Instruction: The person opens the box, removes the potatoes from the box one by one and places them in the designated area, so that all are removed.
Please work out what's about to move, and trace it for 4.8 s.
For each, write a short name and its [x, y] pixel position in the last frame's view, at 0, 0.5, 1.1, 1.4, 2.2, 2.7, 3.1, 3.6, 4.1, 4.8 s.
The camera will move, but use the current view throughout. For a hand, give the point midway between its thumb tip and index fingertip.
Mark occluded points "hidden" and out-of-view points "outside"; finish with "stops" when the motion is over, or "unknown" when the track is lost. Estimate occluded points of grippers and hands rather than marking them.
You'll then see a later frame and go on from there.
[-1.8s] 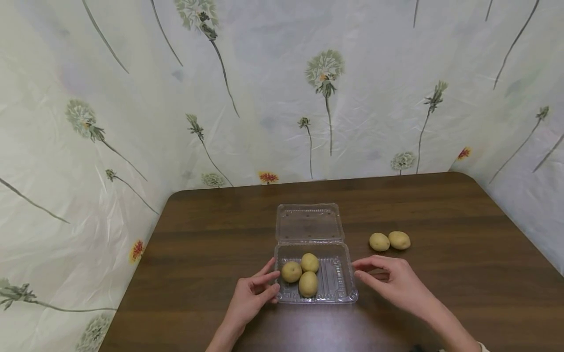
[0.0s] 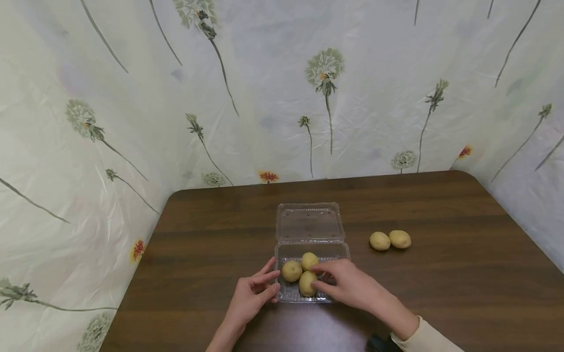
yellow potato: [308, 284] [308, 284] [308, 284] [310, 284] [318, 274] [327, 272] [336, 270] [346, 267] [355, 266] [368, 267]
right hand: [319, 273] [314, 275] [313, 278] [315, 278] [326, 268] [337, 265] [345, 264] [356, 262] [366, 260] [378, 260]

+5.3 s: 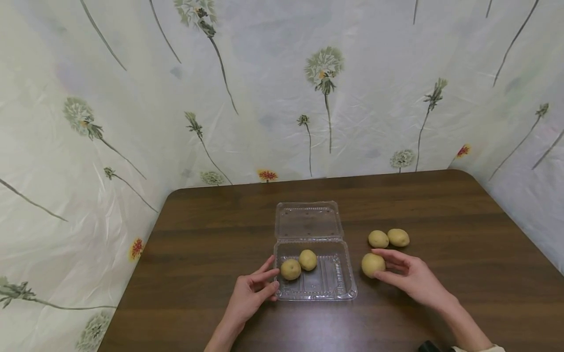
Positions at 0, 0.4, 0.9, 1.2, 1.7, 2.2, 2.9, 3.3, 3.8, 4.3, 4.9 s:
yellow potato: [373, 265] [377, 264] [382, 262] [382, 261] [384, 259] stops
right hand: [382, 258] [385, 257] [387, 256] [390, 255] [394, 254] [397, 252] [398, 251] [401, 251] [411, 261] [394, 275] [380, 277]

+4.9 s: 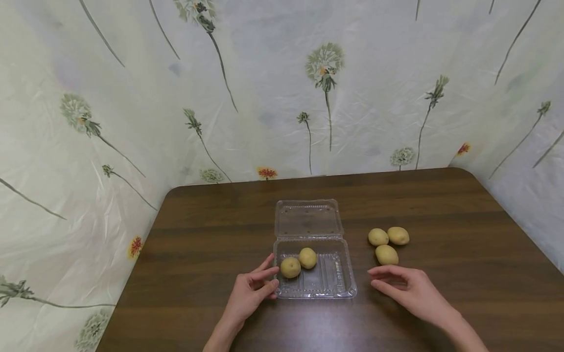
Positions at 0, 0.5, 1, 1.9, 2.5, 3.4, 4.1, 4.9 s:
yellow potato: [308, 258] [308, 258] [308, 258] [308, 258] [308, 258] [308, 261] [312, 266] [315, 270]
right hand: [380, 275] [367, 269] [347, 268] [331, 258] [320, 255] [317, 256] [317, 262] [319, 265]

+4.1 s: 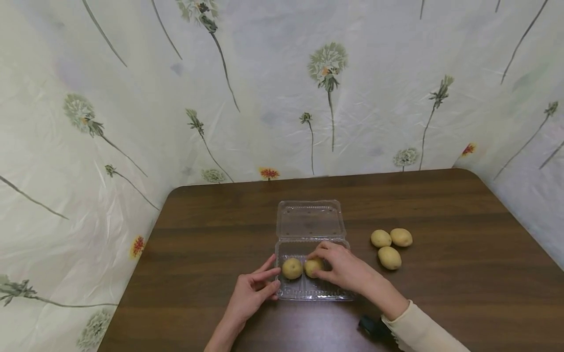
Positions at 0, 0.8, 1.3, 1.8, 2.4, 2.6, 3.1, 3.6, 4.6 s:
yellow potato: [314, 267] [317, 271] [317, 272] [319, 272] [325, 272] [327, 272] [334, 272] [339, 272] [352, 274]
right hand: [319, 263] [321, 266] [321, 267] [324, 266] [330, 266] [333, 266] [339, 266] [347, 266] [359, 267]

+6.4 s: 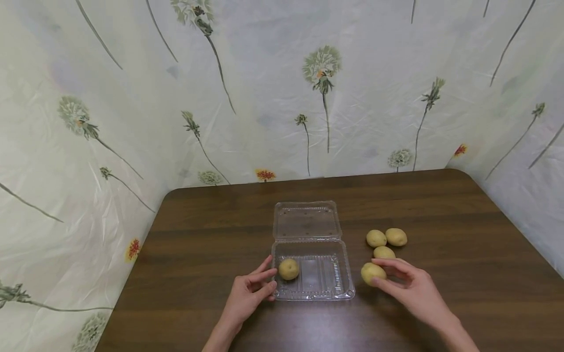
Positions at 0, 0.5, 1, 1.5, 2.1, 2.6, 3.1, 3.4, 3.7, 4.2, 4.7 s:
yellow potato: [373, 274] [384, 271] [395, 265] [401, 256] stops
right hand: [380, 267] [391, 265] [402, 258] [408, 250] [412, 246] [413, 246] [412, 246] [411, 245] [411, 245] [411, 246] [417, 244]

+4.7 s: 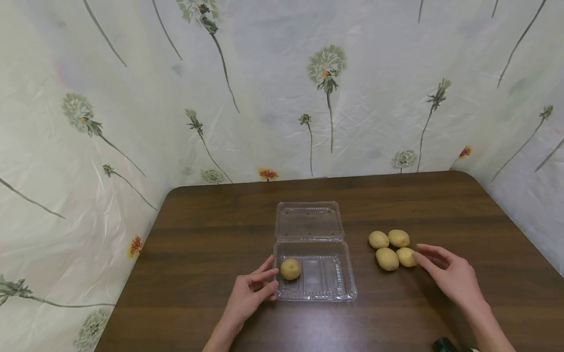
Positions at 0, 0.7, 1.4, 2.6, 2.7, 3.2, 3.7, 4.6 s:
right hand: [421, 246] [409, 266] [378, 273] [336, 267] [333, 266] [319, 265] [300, 264] [299, 266]

